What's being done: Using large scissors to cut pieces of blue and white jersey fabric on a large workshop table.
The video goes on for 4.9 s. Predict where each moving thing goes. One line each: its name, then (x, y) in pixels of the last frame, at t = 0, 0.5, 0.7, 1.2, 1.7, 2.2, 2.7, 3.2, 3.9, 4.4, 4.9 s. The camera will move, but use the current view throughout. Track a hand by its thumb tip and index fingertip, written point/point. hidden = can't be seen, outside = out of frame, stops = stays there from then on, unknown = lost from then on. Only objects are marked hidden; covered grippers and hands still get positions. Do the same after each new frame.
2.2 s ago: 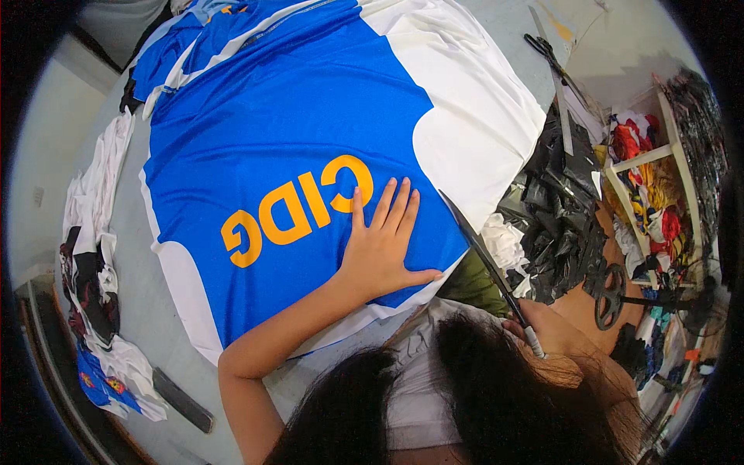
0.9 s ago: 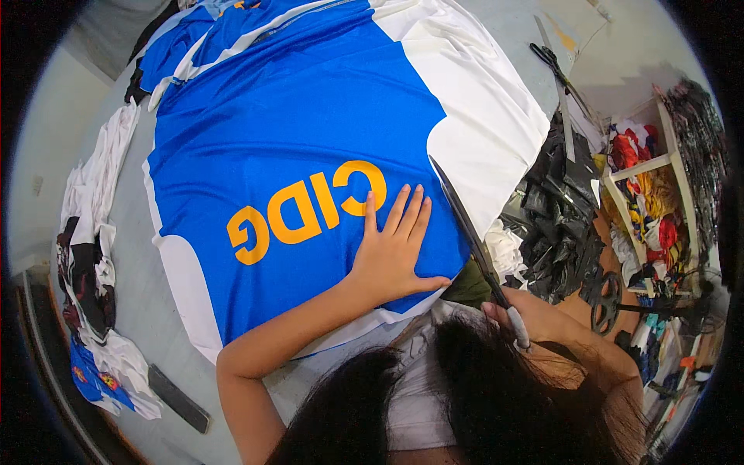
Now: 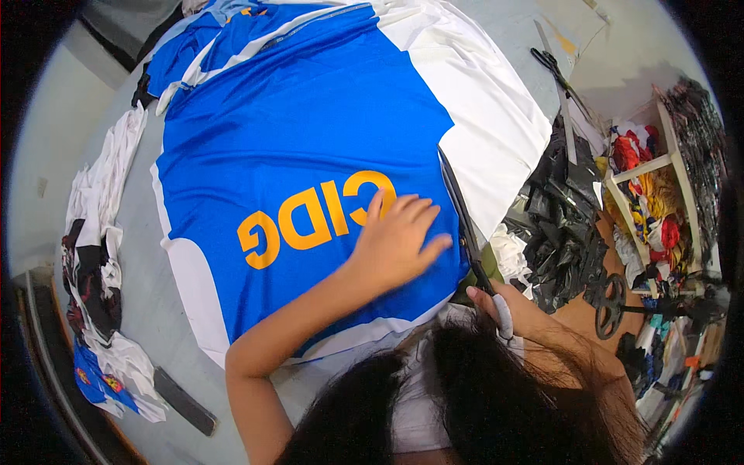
large black scissors with white-wrapped handles: (472, 246) (463, 234) (464, 239) (466, 247) (485, 255) (452, 263) (436, 252) (431, 248) (430, 242) (429, 243) (414, 239)
left hand: (446, 255)/(432, 193) (415, 208)/(422, 135) (419, 211)/(422, 134) unknown
right hand: (467, 291)/(478, 297) (453, 275)/(469, 291) (455, 277)/(468, 298) (459, 282)/(463, 304) (493, 285)/(506, 332) (440, 303)/(445, 329) (419, 289)/(417, 310) (413, 291)/(409, 314) (409, 281)/(405, 301) (412, 282)/(404, 300) (392, 273)/(383, 298)

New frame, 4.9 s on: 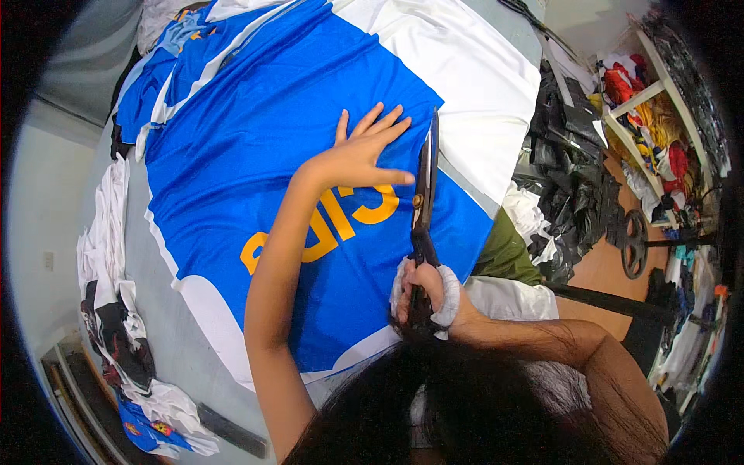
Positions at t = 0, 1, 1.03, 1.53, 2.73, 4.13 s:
large black scissors with white-wrapped handles: (423, 221) (401, 206) (401, 206) (400, 202) (407, 203) (400, 200)
right hand: (407, 262)/(403, 289) (371, 257)/(368, 263) (370, 257)/(367, 263) (372, 244)/(370, 263) (376, 254)/(379, 258) (383, 225)/(366, 260)

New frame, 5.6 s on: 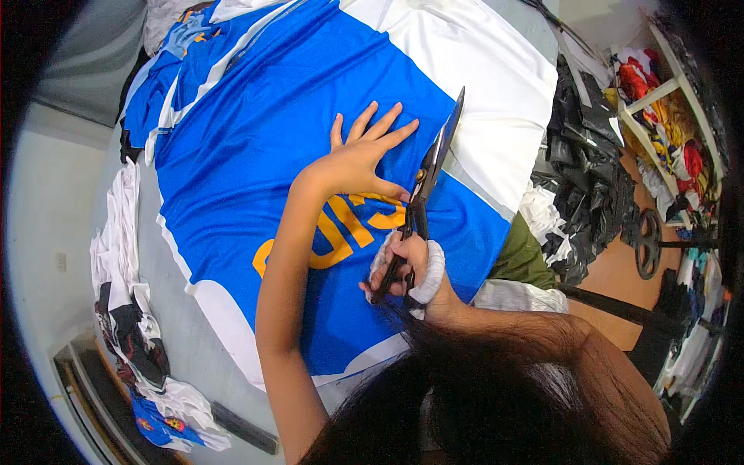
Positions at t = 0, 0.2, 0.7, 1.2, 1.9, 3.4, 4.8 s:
large black scissors with white-wrapped handles: (417, 200) (422, 202) (417, 202) (416, 205) (410, 209) (397, 211) (399, 205)
right hand: (394, 235)/(384, 259) (396, 249)/(392, 264) (393, 240)/(384, 256) (387, 244)/(379, 256) (374, 251)/(372, 261) (359, 248)/(355, 260) (364, 234)/(353, 256)

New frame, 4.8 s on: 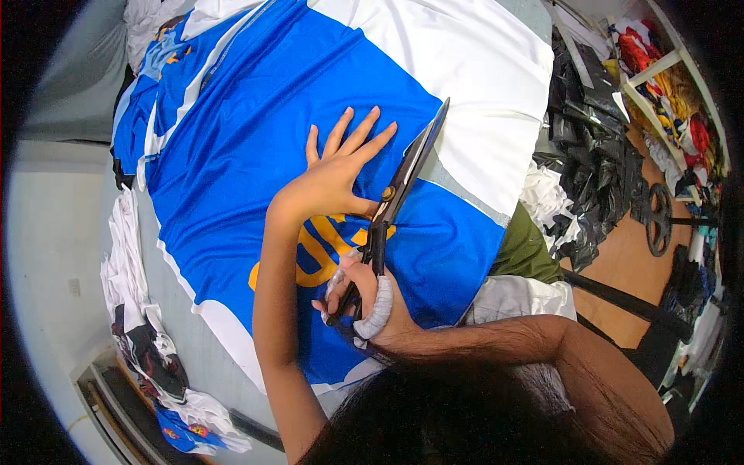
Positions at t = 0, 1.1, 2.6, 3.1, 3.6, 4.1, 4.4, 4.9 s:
large black scissors with white-wrapped handles: (384, 216) (390, 205) (536, 224) (549, 223) (536, 215) (533, 212) (529, 211) (528, 208)
blue and white CIDG jersey fabric: hidden (323, 161) (307, 162) (323, 187) (315, 182) stops
right hand: (348, 252)/(341, 272) (348, 247)/(348, 256) (547, 289)/(549, 285) (568, 273)/(564, 269) (558, 262)/(563, 267) (545, 261)/(552, 259) (539, 260)/(547, 254) (541, 258)/(553, 259)

